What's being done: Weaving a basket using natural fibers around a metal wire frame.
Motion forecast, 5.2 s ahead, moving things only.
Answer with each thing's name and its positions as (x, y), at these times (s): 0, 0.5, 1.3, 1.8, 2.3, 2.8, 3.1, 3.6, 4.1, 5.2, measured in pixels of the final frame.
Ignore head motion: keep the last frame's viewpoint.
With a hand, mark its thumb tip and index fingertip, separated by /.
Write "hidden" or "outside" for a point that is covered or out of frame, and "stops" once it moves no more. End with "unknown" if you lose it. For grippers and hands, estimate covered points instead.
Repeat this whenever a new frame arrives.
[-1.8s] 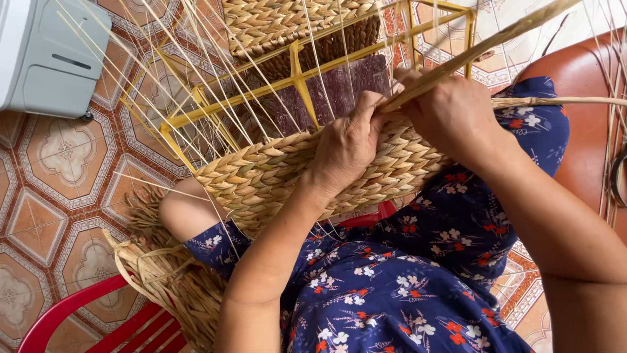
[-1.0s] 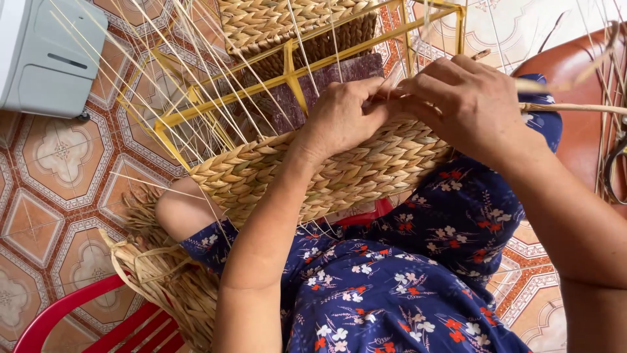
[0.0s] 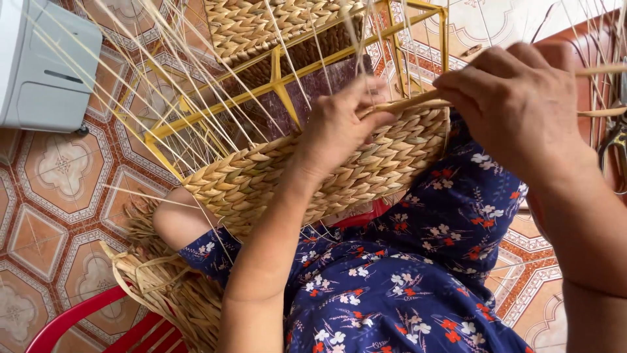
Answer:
partly woven basket on yellow wire frame: (294, 137) (295, 133) (294, 136) (294, 136) (292, 137) (292, 136) (296, 132) (299, 131) (303, 128) (304, 123)
tan dried fiber strand: (598, 113) (563, 157) (563, 157) (596, 74) (426, 43) (459, 91) (471, 82) (460, 98) (557, 102) (557, 102)
tan dried fiber strand: (578, 72) (480, 15) (589, 100) (591, 99) (488, 119) (488, 119) (488, 119) (625, 75) (530, 80) (465, 110)
left hand: (390, 108)/(384, 88) (375, 95)/(377, 97) (374, 89)/(375, 82) (413, 101)/(410, 103) (386, 95)/(386, 94) (405, 94)/(406, 93) (390, 86)/(387, 82) (423, 94)/(420, 97) (410, 96)/(409, 93) (416, 89)/(407, 45)
right hand: (441, 88)/(447, 84) (414, 65)/(409, 68) (449, 92)/(470, 74) (448, 86)/(455, 78) (441, 59)/(433, 63) (469, 92)/(476, 74) (480, 75)/(494, 73) (471, 85)/(479, 79) (419, 80)/(420, 67) (471, 127)/(479, 114)

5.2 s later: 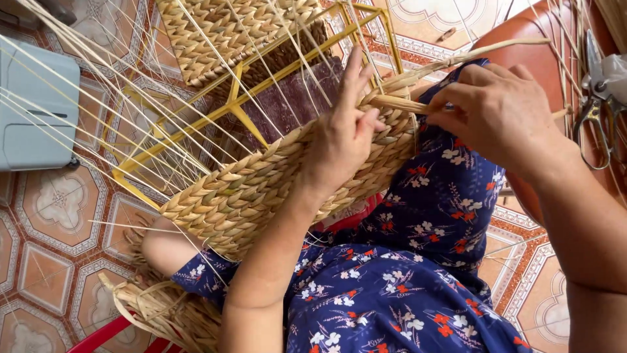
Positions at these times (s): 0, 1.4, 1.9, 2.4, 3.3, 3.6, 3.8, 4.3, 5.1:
partly woven basket on yellow wire frame: (266, 145) (268, 147) (270, 146) (267, 148) (281, 141) (272, 153) (274, 147) stops
tan dried fiber strand: (465, 57) (369, 21) (349, 11) (416, 26) (487, 36) (509, 61) (394, 85) (304, 128) (352, 101)
tan dried fiber strand: (421, 108) (449, 116) (449, 116) (449, 116) (449, 116) (449, 116) (455, 114) (461, 67) (462, 194)
left hand: (370, 95)/(352, 55) (380, 73)/(374, 62) (386, 80)/(387, 72) (376, 68)/(373, 66) (225, 149)/(230, 141) (401, 121)/(397, 86) (404, 74)/(410, 71) (403, 74)/(414, 67) (384, 59)/(378, 57)
right hand: (433, 122)/(438, 108) (400, 75)/(398, 41) (406, 38)/(401, 40) (428, 19)/(421, 37) (536, 6)/(534, 7) (578, 38)/(544, 51) (462, 97)/(453, 75) (417, 69)/(415, 62) (401, 80)/(392, 77)

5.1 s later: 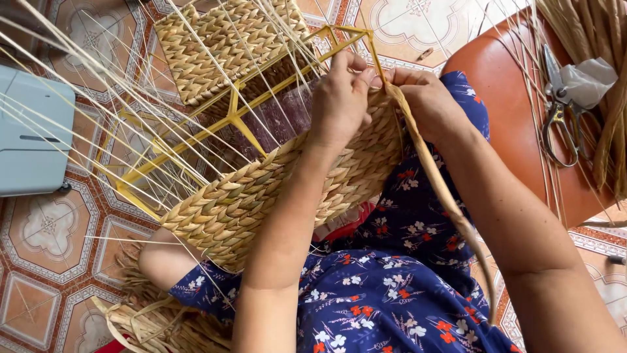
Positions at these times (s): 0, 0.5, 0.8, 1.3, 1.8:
tan dried fiber strand: (338, 109) (367, 93) (375, 176) (347, 163) (343, 154)
tan dried fiber strand: (446, 196) (496, 137) (356, 197) (372, 41) (242, 134)
left hand: (367, 70)/(362, 69) (363, 130)/(369, 129) (362, 139)/(372, 135) (368, 83)/(361, 95) (331, 139)/(327, 129)
right hand: (384, 90)/(375, 87) (396, 99)/(393, 64) (381, 101)/(370, 80) (378, 75)/(380, 72) (363, 84)/(371, 77)

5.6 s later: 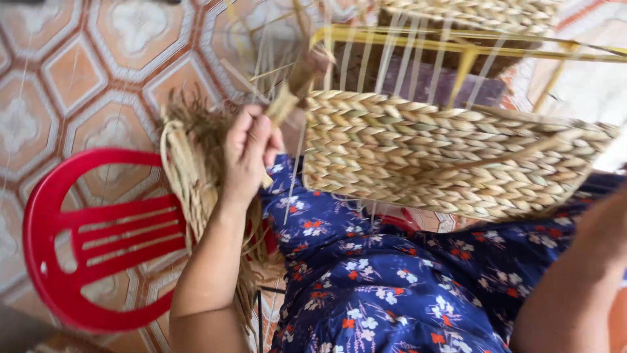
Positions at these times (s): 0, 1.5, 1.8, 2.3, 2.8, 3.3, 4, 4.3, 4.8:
tan dried fiber strand: (509, 157) hidden hidden hidden (547, 122) (579, 111) (570, 124) (522, 111) outside
long flat pale fiber strand: (284, 103) (413, 148) (416, 154) (352, 188) (415, 191) (472, 193) (480, 212) (422, 226) (459, 167)
left hand: (265, 116)/(277, 120) (579, 158)/(586, 151) (586, 144)/(584, 137) (582, 152)/(577, 142) (539, 159)/(582, 144) (568, 82)/(582, 104) (527, 131)/(528, 128) (514, 186)/(568, 130) (592, 140)/(586, 111)

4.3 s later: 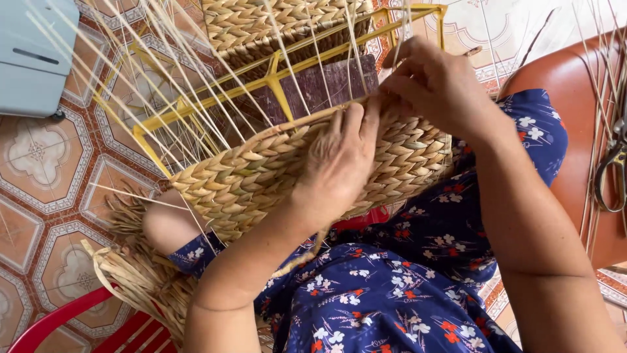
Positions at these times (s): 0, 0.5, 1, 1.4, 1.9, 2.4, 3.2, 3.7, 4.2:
tan dried fiber strand: (304, 121) (338, 96) (327, 134) (327, 134) (327, 134) (341, 95) (357, 50) (324, 100) (299, 138)
long flat pale fiber strand: (318, 243) (309, 180) (299, 109) (194, 161) (219, 109) (229, 106) (252, 83) (253, 81) (220, 172)
left hand: (372, 158)/(370, 96) (360, 118)/(339, 99) (358, 66)/(362, 62) (298, 69)/(300, 2) (316, 124)/(303, 125) (341, 127)/(330, 113) (348, 75)/(344, 80) (313, 124)/(302, 119) (166, 191)/(157, 183)
right hand: (395, 76)/(403, 72) (364, 101)/(367, 88) (386, 79)/(384, 67) (370, 81)/(365, 77) (363, 83)/(371, 77) (375, 84)/(372, 72) (363, 81)/(366, 78) (350, 92)/(353, 89) (393, 67)/(390, 67)

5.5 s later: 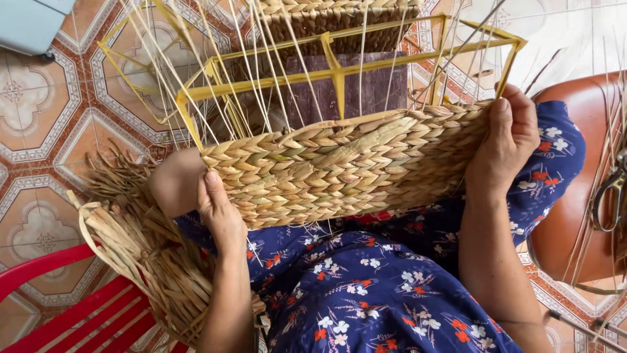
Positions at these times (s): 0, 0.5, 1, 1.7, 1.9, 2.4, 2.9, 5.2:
partly woven basket on yellow wire frame: (343, 127) (350, 121) (348, 119) (344, 117) (343, 115) (343, 113) (344, 115) hidden
long flat pale fiber strand: (353, 150) (353, 150) (272, 190) (226, 77) (212, 48) (313, 50) (238, 184) (334, 167)
left hand: (208, 175)/(225, 167) (318, 157)/(307, 145) (365, 122)/(373, 115) (390, 124)/(378, 118) (389, 83)/(390, 87) (362, 114)/(354, 78) (378, 141)/(353, 122) (82, 240)/(81, 238)
right hand: (502, 100)/(505, 87) (422, 98)/(427, 86) (438, 88)/(432, 87) (391, 104)/(398, 96) (402, 97)/(409, 87) (380, 100)/(379, 101) (392, 87)/(397, 74) unknown

